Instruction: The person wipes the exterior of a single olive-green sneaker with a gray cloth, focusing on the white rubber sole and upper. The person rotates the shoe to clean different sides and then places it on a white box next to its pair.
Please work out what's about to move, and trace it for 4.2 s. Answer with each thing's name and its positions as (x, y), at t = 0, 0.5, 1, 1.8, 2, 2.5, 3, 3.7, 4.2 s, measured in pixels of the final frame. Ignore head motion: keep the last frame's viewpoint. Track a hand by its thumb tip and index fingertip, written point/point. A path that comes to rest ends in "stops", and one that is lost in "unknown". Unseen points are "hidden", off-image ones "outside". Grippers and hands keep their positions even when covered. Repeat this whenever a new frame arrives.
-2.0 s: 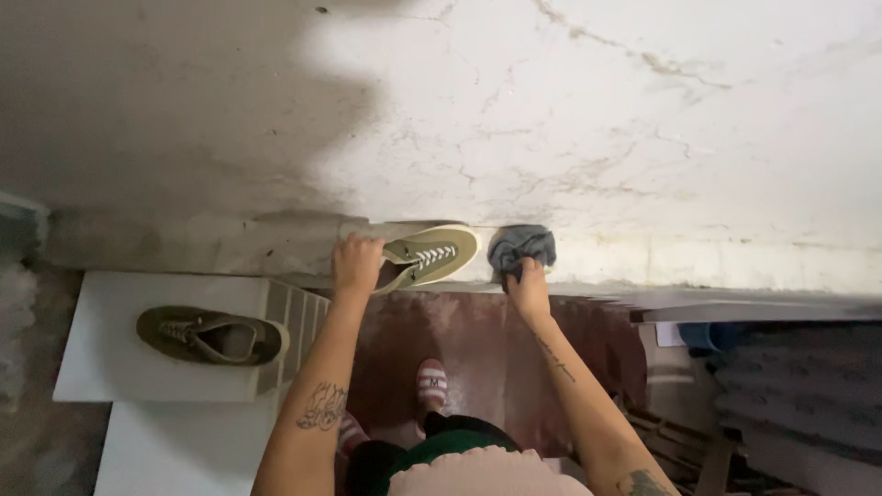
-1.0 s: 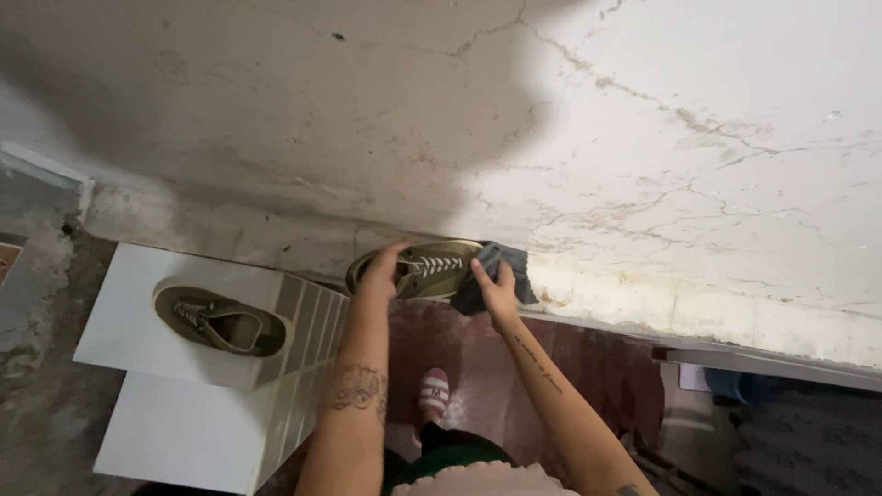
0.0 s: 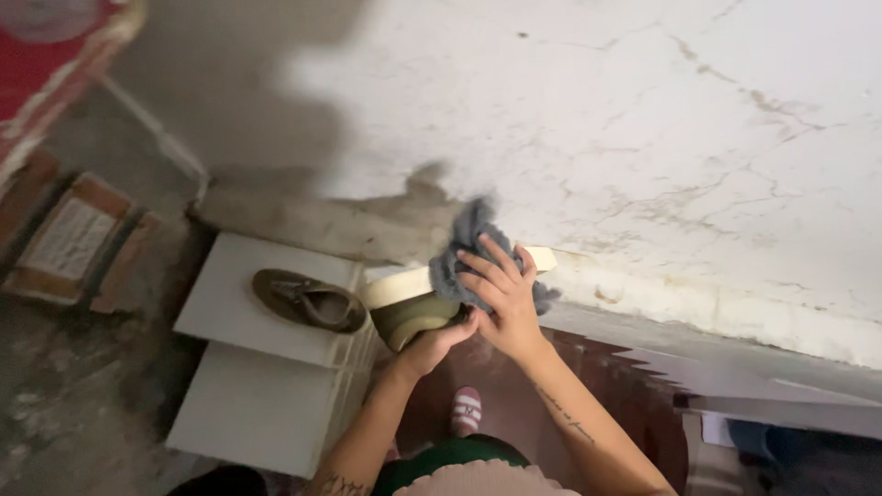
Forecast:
olive-green sneaker: (430, 299) (382, 310) (359, 297) (407, 283) (407, 282) (380, 297) (359, 300) (394, 283) (399, 263)
gray cloth: (478, 255) (415, 280) (404, 260) (489, 269) (486, 269) (461, 257) (425, 259) (460, 281) (449, 237)
left hand: (473, 315)/(479, 310) (412, 322)/(419, 299) (372, 299)/(404, 285) (341, 269)/(397, 264) (366, 277)/(409, 266) (401, 316)/(423, 312) (414, 341)/(416, 302) (381, 302)/(408, 278) (419, 310)/(431, 285)
right hand: (473, 307)/(462, 281) (427, 311)/(415, 284) (431, 285)/(414, 260) (502, 255)/(512, 227) (496, 263)/(506, 233) (461, 254)/(457, 238) (420, 253)/(426, 250) (478, 267)/(474, 242) (462, 232)/(459, 206)

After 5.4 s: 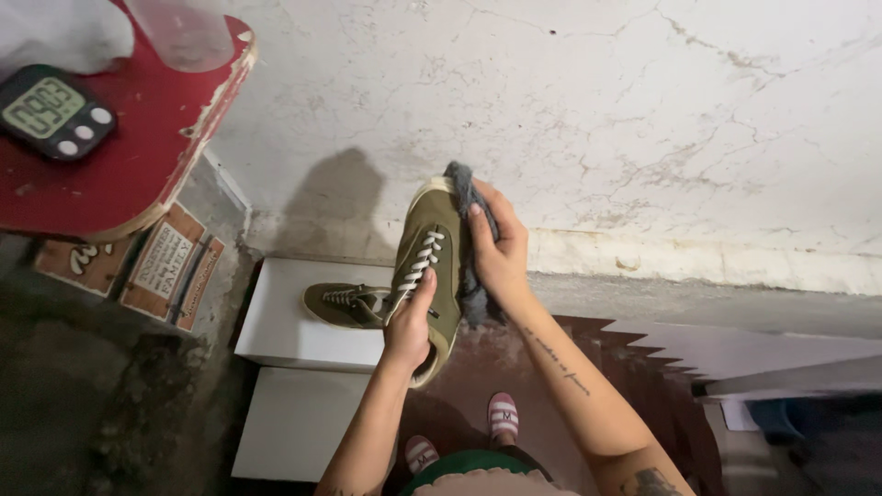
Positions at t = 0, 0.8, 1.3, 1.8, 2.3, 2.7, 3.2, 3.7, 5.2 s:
olive-green sneaker: (429, 269) (399, 259) (416, 263) (433, 258) (440, 255) (433, 242) (432, 244) (433, 236) (408, 224)
gray cloth: (471, 248) (447, 261) (470, 270) (484, 253) (497, 262) (499, 292) (502, 289) (487, 255) (488, 292)
left hand: (425, 276)/(434, 258) (368, 252)/(393, 236) (386, 253)/(410, 243) (404, 245)/(426, 240) (410, 237)/(428, 228) (401, 226)/(423, 217) (399, 228)/(421, 217) (400, 227)/(425, 219) (368, 211)/(385, 196)
right hand: (474, 210)/(471, 185) (436, 226)/(436, 207) (452, 229)/(447, 211) (466, 203)/(462, 186) (475, 227)/(472, 211) (470, 259)/(459, 256) (480, 260)/(468, 252) (475, 250)/(468, 243) (484, 285)/(471, 279)

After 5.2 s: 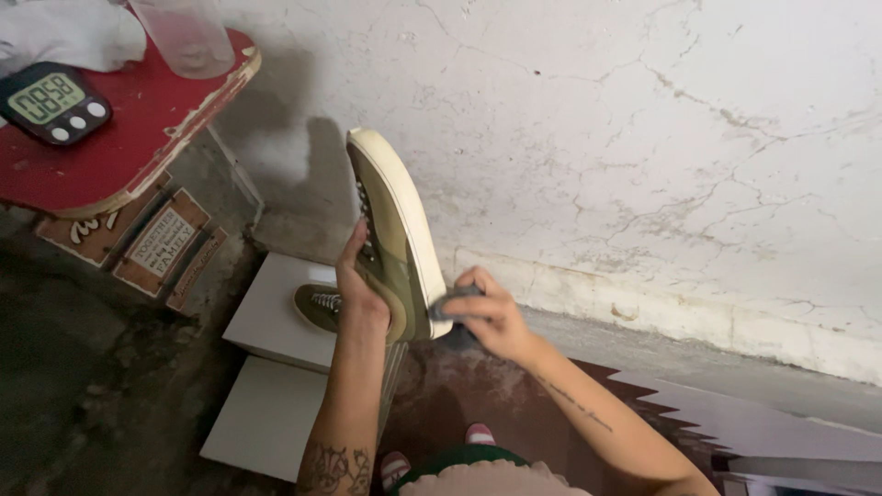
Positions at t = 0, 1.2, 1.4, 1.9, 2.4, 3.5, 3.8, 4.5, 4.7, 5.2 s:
olive-green sneaker: (397, 241) (426, 263) (428, 262) (436, 277) (429, 275) (438, 257) (456, 264) (460, 274) (458, 269) (421, 292)
gray cloth: (459, 317) (471, 309) (484, 293) (499, 272) (484, 279) (479, 303) (506, 252) (514, 271) (505, 278) (501, 257)
left hand: (360, 225)/(379, 213) (398, 242)/(427, 240) (401, 244)/(427, 242) (409, 257)/(434, 258) (401, 250)/(425, 248) (408, 237)/(433, 233) (435, 254)/(450, 248) (404, 263)/(456, 255) (421, 258)/(457, 255) (480, 285)/(477, 266)
right hand: (458, 310)/(443, 302) (463, 280)/(452, 269) (475, 251)/(463, 242) (485, 215)/(479, 200) (468, 234)/(463, 218) (469, 288)/(461, 277) (507, 210)/(508, 196) (538, 223)/(535, 215) (522, 239)/(524, 223) (502, 238)/(492, 224)

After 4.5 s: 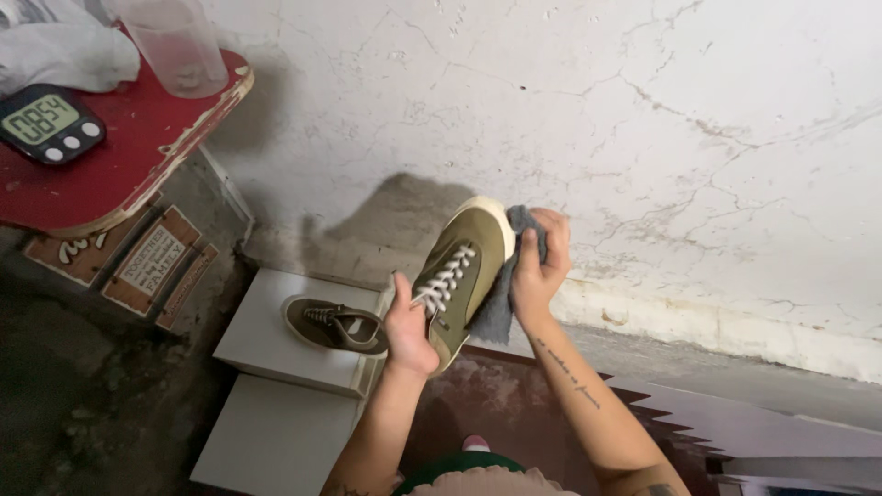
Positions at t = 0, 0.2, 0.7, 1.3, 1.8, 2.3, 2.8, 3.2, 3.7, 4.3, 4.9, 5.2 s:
olive-green sneaker: (453, 281) (452, 276) (416, 301) (409, 293) (415, 295) (415, 295) (419, 270) (407, 269) (402, 266) (401, 272) (423, 292) (429, 301)
gray cloth: (506, 276) (497, 283) (493, 262) (481, 305) (489, 303) (494, 302) (530, 297) (511, 305) (443, 269) (466, 312) (452, 285) (451, 295)
left hand: (397, 272)/(448, 262) (414, 266)/(450, 262) (474, 291)/(470, 272) (445, 296)/(445, 271) (424, 279)/(432, 256) (425, 301)/(422, 272) (471, 307)/(454, 265) (329, 256)/(346, 241) (368, 250)/(391, 231) (357, 247)/(376, 229) (384, 252)/(409, 255) (418, 257)/(431, 257)
right hand: (528, 228)/(525, 220) (513, 244)/(515, 228) (493, 244)/(483, 230) (491, 263)/(462, 260) (504, 263)/(473, 256) (517, 258)/(492, 242) (505, 271)/(515, 244) (490, 297)/(503, 267) (434, 282)/(425, 260) (481, 302)/(461, 288) (457, 288)/(464, 268) (452, 272)/(444, 252)

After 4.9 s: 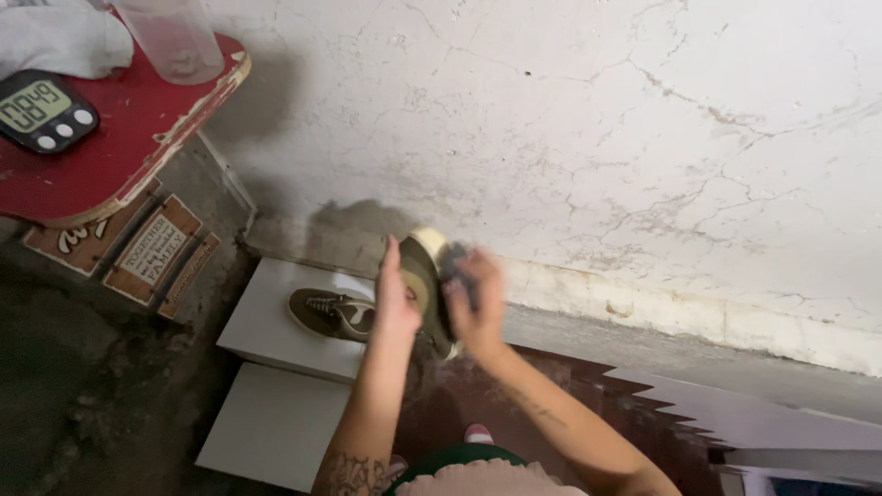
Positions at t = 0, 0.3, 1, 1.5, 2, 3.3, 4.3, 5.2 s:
olive-green sneaker: (426, 285) (432, 294) (436, 287) (431, 293) (423, 294) (379, 239) (417, 254) (394, 258)
gray cloth: (455, 278) (454, 288) (462, 301) (452, 307) (444, 300) (452, 319) (450, 318) (466, 302)
left hand: (388, 244)/(413, 247) (422, 249)/(435, 250) (430, 246)/(443, 255) (422, 251)/(432, 260) (413, 249)/(429, 259) (407, 261)/(422, 269) (415, 262)/(429, 254) (380, 260)/(394, 251)
right hand: (460, 281)/(467, 261) (455, 265)/(448, 245) (462, 240)/(451, 223) (450, 245)/(436, 233) (451, 254)/(436, 237) (453, 278)/(444, 243) (455, 269)/(467, 228) (475, 268)/(480, 262)

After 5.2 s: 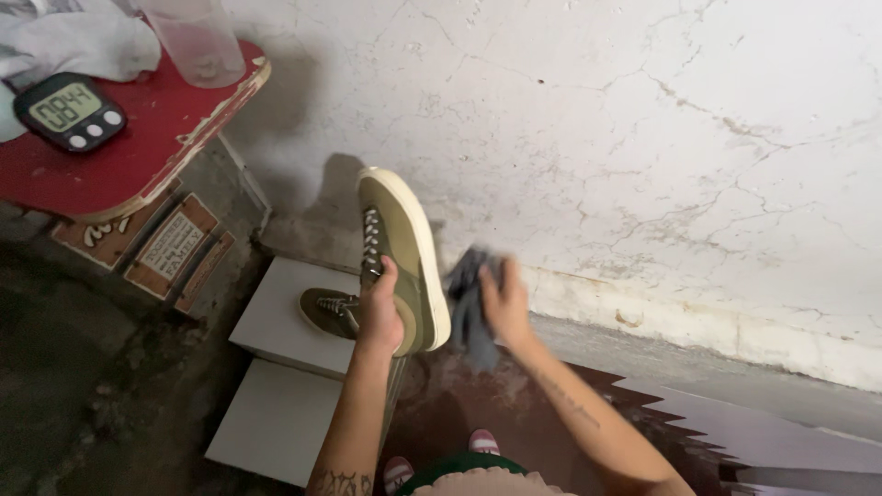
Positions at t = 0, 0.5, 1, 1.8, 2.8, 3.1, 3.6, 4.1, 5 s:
olive-green sneaker: (401, 258) (419, 257) (435, 263) (389, 249) (420, 254) (394, 243) (415, 249) (416, 246) (434, 240)
gray cloth: (473, 303) (451, 233) (479, 240) (490, 299) (452, 221) (437, 286) (455, 185) (475, 217) (497, 209)
left hand: (387, 259)/(401, 251) (412, 265)/(420, 248) (444, 280)/(451, 274) (373, 247)/(381, 235) (419, 261)/(423, 248) (393, 249)/(396, 240) (422, 270)/(417, 287) (431, 273)/(419, 285) (394, 242)/(427, 234)
right hand: (482, 270)/(487, 264) (454, 265)/(458, 230) (480, 182)/(465, 156) (481, 261)/(490, 254) (453, 228)/(453, 197) (442, 305)/(437, 269) (441, 169)/(449, 145) (458, 182)/(465, 167) (490, 191)/(500, 171)

